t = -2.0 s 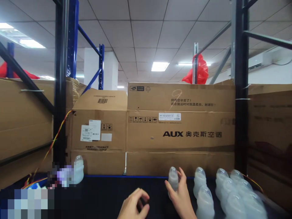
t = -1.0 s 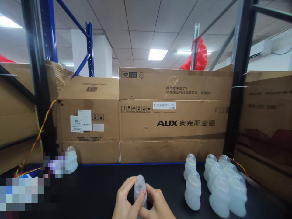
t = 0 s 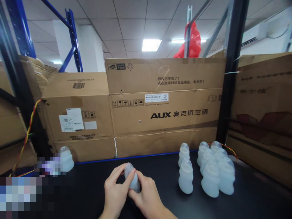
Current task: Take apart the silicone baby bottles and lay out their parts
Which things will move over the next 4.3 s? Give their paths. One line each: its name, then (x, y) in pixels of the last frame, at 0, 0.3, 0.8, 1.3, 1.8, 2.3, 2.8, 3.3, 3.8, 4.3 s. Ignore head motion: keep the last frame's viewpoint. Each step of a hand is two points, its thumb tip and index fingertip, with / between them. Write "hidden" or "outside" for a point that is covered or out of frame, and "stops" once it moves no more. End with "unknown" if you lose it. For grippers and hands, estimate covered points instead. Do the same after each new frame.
translucent silicone bottle body: (133, 183) (131, 192) (138, 183) (141, 180) (136, 188) (131, 188) (136, 183) (135, 188) (136, 184) (140, 181)
clear dome bottle cap: (129, 170) (119, 179) (73, 164) (106, 170) (103, 177) stops
clear silicone nipple: hidden hidden (130, 170) (136, 166) (128, 178) (119, 174) (110, 173) (111, 179) stops
translucent bottle collar ring: hidden hidden (132, 174) (138, 171) (131, 180) (126, 179) (133, 174) (129, 179) (128, 188) (131, 183)
left hand: (133, 172)/(130, 168) (131, 171)/(131, 166) (84, 149)/(82, 162) (113, 165)/(110, 161) (130, 176)/(135, 170) (126, 169)/(131, 173) (119, 167)/(120, 163) (126, 182)/(128, 166) (133, 174)/(129, 191) (143, 190)/(142, 193)
right hand: (130, 191)/(130, 180) (131, 201)/(129, 185) (135, 196)/(134, 181) (137, 188)/(139, 182) (134, 197)/(134, 187) (130, 200)/(129, 189) (132, 191)/(136, 186) (133, 198)/(133, 189) (146, 182)/(137, 176) (148, 181)/(142, 176)

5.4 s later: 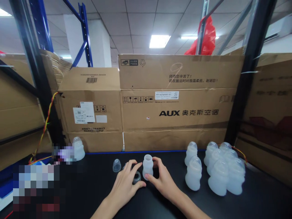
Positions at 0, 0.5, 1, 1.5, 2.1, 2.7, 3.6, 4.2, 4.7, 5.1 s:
translucent silicone bottle body: (148, 167) (145, 165) (145, 160) stops
translucent bottle collar ring: (137, 177) (135, 176) (136, 166) stops
translucent silicone bottle body: (193, 177) (193, 177) (193, 177) (193, 177) (152, 190) (145, 193) (156, 194) (151, 197) (152, 191) (151, 187)
clear dome bottle cap: (195, 163) (195, 163) (195, 163) (195, 163) (163, 177) (156, 181) (119, 172) (116, 170) stops
clear silicone nipple: hidden hidden hidden hidden hidden (144, 178) (156, 179) (149, 182) (142, 185) (142, 182)
translucent bottle collar ring: hidden hidden hidden hidden hidden (144, 182) (156, 182) (149, 187) (147, 187) (145, 183)
left hand: (144, 184)/(143, 165) (141, 181)/(139, 183) (136, 177)/(137, 163) (136, 172)/(125, 182) (161, 202)/(160, 190) (151, 190)/(151, 181) (126, 173)/(122, 177) (146, 184)/(152, 179) (148, 186)/(141, 194) (145, 178)/(139, 191)
right hand: (148, 175)/(151, 161) (148, 178)/(152, 181) (154, 170)/(149, 167) (186, 152)/(193, 157) (155, 173)/(157, 178) (159, 191)/(150, 172) (156, 194)/(153, 177) (146, 207)/(141, 184) (152, 202)/(154, 192) (147, 196)/(149, 190)

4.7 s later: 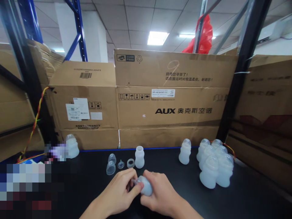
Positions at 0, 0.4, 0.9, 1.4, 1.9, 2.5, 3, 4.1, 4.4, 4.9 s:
translucent silicone bottle body: (146, 187) (145, 183) (151, 174) (148, 177) (147, 177) (144, 184) (143, 182) (147, 178) (149, 177) (145, 176)
clear silicone nipple: (136, 181) (136, 179) (119, 162) (120, 171) (121, 169) (120, 168) (120, 168) (120, 168) (120, 168) hidden
translucent bottle collar ring: (141, 183) (139, 180) (149, 167) (146, 170) (145, 172) (139, 181) (136, 181) (139, 175) (132, 176) (125, 171)
left hand: (142, 182)/(135, 190) (139, 175)/(133, 188) (122, 165)/(122, 163) (114, 170)/(122, 160) (119, 168)/(120, 168) (140, 194)/(147, 173) (142, 171)/(136, 192) (142, 178)/(140, 177) (140, 191)/(143, 169) (127, 174)/(127, 178)
right hand: (146, 197)/(147, 188) (141, 192)/(143, 186) (143, 174)/(149, 175) (139, 180)/(144, 179) (139, 183)/(144, 179) (138, 192)/(140, 181) (145, 183)/(142, 177) (148, 181)/(146, 174) (149, 180)/(147, 173) (144, 178)/(142, 168)

